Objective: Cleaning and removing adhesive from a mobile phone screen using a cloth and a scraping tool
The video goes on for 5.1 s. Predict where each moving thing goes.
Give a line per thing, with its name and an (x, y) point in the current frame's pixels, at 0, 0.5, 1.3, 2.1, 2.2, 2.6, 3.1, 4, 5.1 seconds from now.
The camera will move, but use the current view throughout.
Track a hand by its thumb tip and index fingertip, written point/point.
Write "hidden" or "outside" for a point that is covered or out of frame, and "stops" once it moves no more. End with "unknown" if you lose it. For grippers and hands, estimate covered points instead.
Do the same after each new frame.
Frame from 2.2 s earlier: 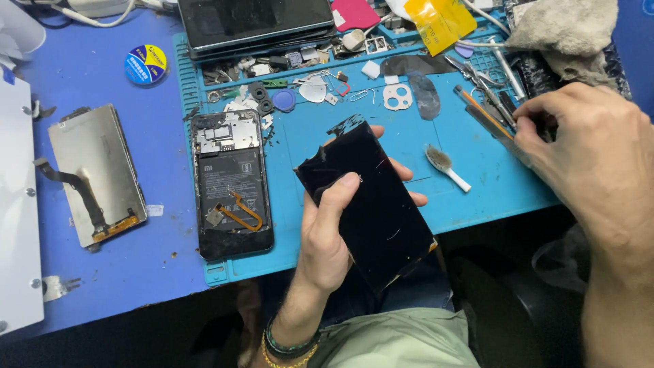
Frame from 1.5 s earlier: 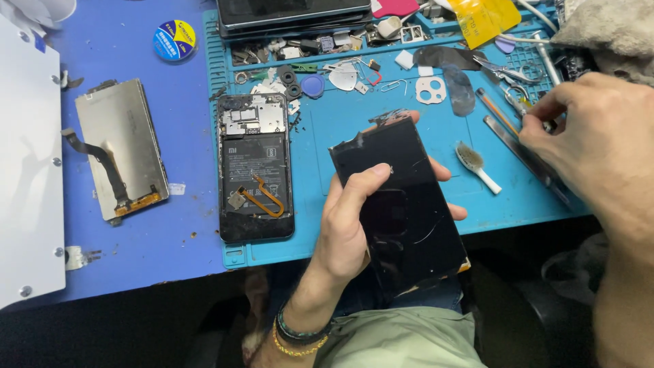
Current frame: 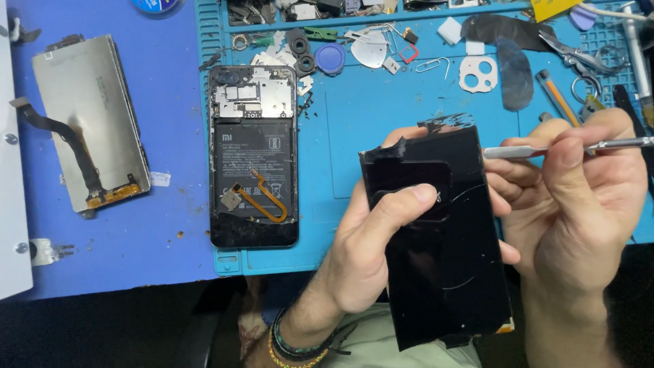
phone screen with black front, silver back and orange flex: (439, 235) (439, 235) (439, 236) (439, 240) (438, 240) (439, 245) (437, 244) (470, 183) (457, 125)
thin metal scraping tool: (577, 147) (577, 147) (583, 146) (589, 148) (588, 148) (586, 151) (586, 154) (605, 156) (607, 177)
left hand: (422, 187)/(433, 139) (424, 188)/(437, 139) (426, 190)/(437, 139) (422, 194)/(427, 182) (423, 194)/(434, 181) (428, 196)/(457, 176) (431, 200)/(464, 152) (500, 226)/(521, 211) (483, 197)/(497, 196)
right hand: (571, 139)/(573, 137) (576, 136)/(577, 138) (571, 135)/(570, 138) (576, 141)/(572, 143) (577, 141)/(570, 143) (570, 140)/(570, 144) (572, 147)/(575, 147) (589, 150)/(581, 155) (526, 180)/(551, 183)

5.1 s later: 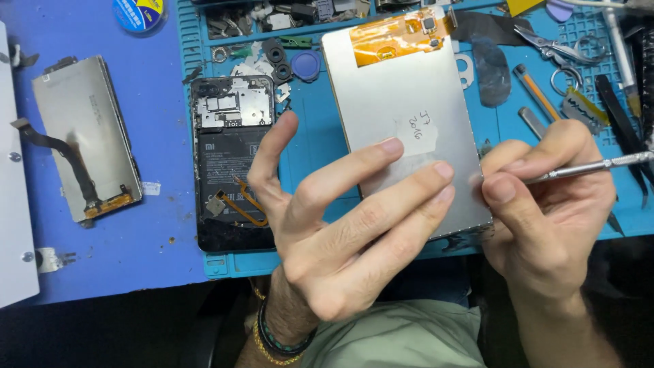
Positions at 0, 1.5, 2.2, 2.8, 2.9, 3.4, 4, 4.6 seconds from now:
phone screen with black front, silver back and orange flex: (407, 128) (337, 150) (330, 145) (333, 146) (334, 146) (327, 140) (336, 118) (349, 135)
thin metal scraping tool: (572, 171) (543, 168) (516, 187) (515, 185) (514, 185) (516, 184) (520, 205) (550, 189)
left hand: (431, 197)/(450, 195) (234, 119)/(362, 73) (239, 107)/(336, 42) (253, 108)/(342, 52) (254, 108)/(341, 51) (268, 116)/(340, 40) (368, 138)/(342, 98) (368, 147)/(319, 104)
right hand: (495, 176)/(522, 179) (474, 164)/(495, 167) (452, 187)/(486, 183) (457, 180)/(489, 183) (458, 180)/(488, 180) (458, 177)/(488, 178) (456, 204)/(485, 208) (468, 190)/(487, 185)

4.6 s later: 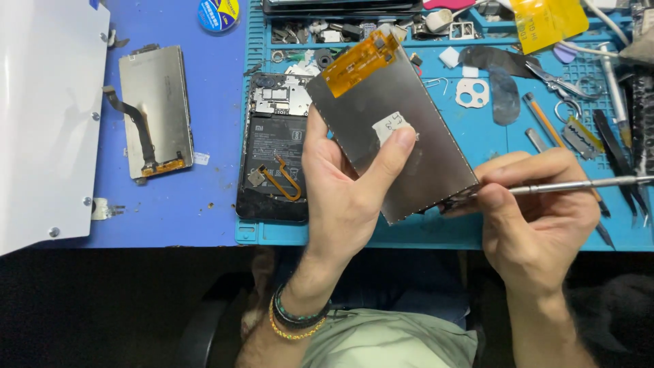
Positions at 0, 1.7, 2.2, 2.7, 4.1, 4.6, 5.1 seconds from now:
phone screen with black front, silver back and orange flex: (393, 125) (410, 156) (413, 150) (412, 152) (389, 149) (387, 146) (384, 138)
thin metal scraping tool: (552, 187) (558, 227) (550, 215) (540, 201) (515, 170) (509, 145) (571, 172)
left hand: (409, 134)/(371, 100) (463, 198)/(470, 187) (461, 198)/(465, 188) (459, 198)/(463, 191) (451, 187)/(437, 201) (449, 186)/(434, 199) (444, 185)/(444, 179)
right hand: (483, 184)/(499, 185) (533, 217)/(523, 210) unknown

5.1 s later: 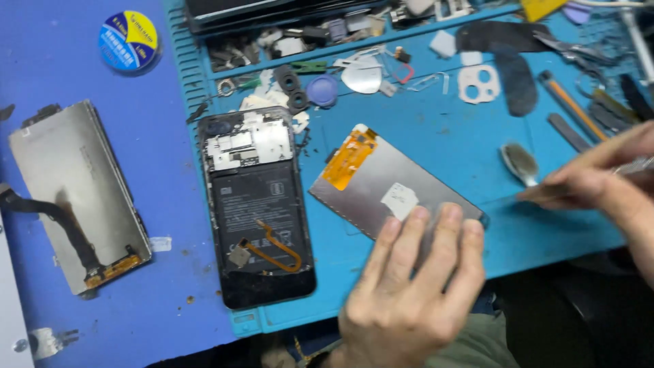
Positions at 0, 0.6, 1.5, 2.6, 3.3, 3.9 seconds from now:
phone screen with black front, silver back and orange flex: (394, 194) (433, 228) (446, 237) (446, 237) (483, 239) (487, 223)
thin metal scraping tool: (603, 176) (636, 98) stops
left hand: (477, 237)/(476, 230) (524, 307)/(525, 254) unknown
right hand: (575, 162)/(565, 184) outside outside (526, 336)/(540, 340) outside outside/(648, 214)

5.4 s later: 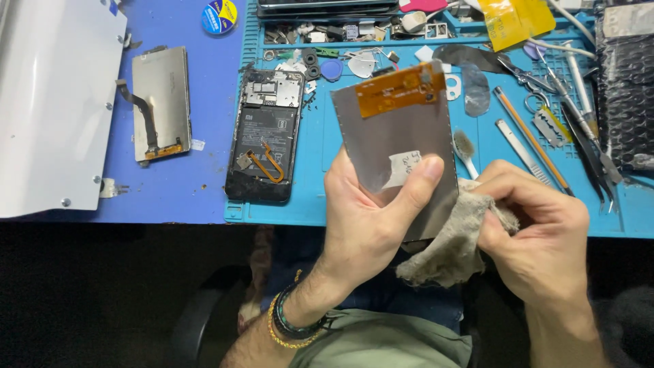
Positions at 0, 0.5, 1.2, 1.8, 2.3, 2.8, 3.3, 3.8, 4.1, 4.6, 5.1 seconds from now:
phone screen with black front, silver back and orange flex: (396, 153) (366, 161) (368, 161) (379, 170) (395, 183) (401, 172) (338, 131) (384, 171) (385, 179) (315, 127) (369, 156)
frayed beige cloth: (455, 237) (429, 202) (431, 206) (435, 196) (458, 165) (459, 187) (408, 220) (439, 185) (449, 180) (391, 225) (437, 181)
left hand: (434, 162)/(425, 154) (391, 159)/(386, 147) (392, 162)/(383, 149) (404, 170)/(396, 156) (422, 190)/(422, 165) (425, 173)/(422, 155) (377, 137)/(373, 135) (407, 165)/(405, 152) (410, 176)/(407, 161) (353, 131)/(349, 124) (396, 154)/(389, 141)
right hand: (466, 199)/(468, 215) (436, 164)/(441, 179) (430, 160)/(431, 169) (441, 152)/(442, 164) (460, 126)/(455, 137) (467, 136)/(462, 147) (416, 179)/(418, 186) (445, 130)/(447, 148) (453, 128)/(449, 141) (408, 179)/(406, 188) (442, 138)/(438, 146)

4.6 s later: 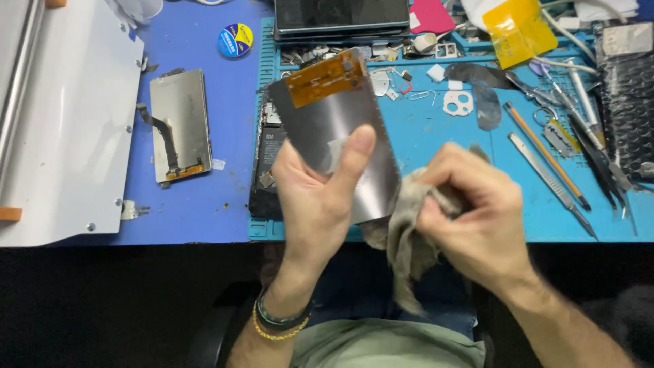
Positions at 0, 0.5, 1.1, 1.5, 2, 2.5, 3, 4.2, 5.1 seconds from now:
phone screen with black front, silver back and orange flex: (337, 138) (388, 165) (399, 181) (350, 146) (389, 179) (393, 185) (407, 192) (398, 185) (392, 177)
frayed beige cloth: (412, 230) (454, 186) (451, 191) (434, 237) (449, 196) (448, 176) (461, 168) (452, 191) (452, 193)
left hand: (377, 142)/(369, 134) (417, 162)/(407, 150) (424, 178)/(419, 172) (396, 150)/(384, 164) (418, 175)/(415, 164) (429, 195)/(423, 176) (436, 192)/(427, 168) (423, 181)/(419, 169) (420, 174)/(413, 161)
right hand: (426, 185)/(425, 194) (456, 145)/(453, 153) (458, 136)/(456, 147) (437, 179)/(436, 186) (447, 144)/(448, 161) (465, 123)/(462, 143) (485, 102)/(480, 134) (458, 146)/(455, 149) (456, 142)/(447, 151)

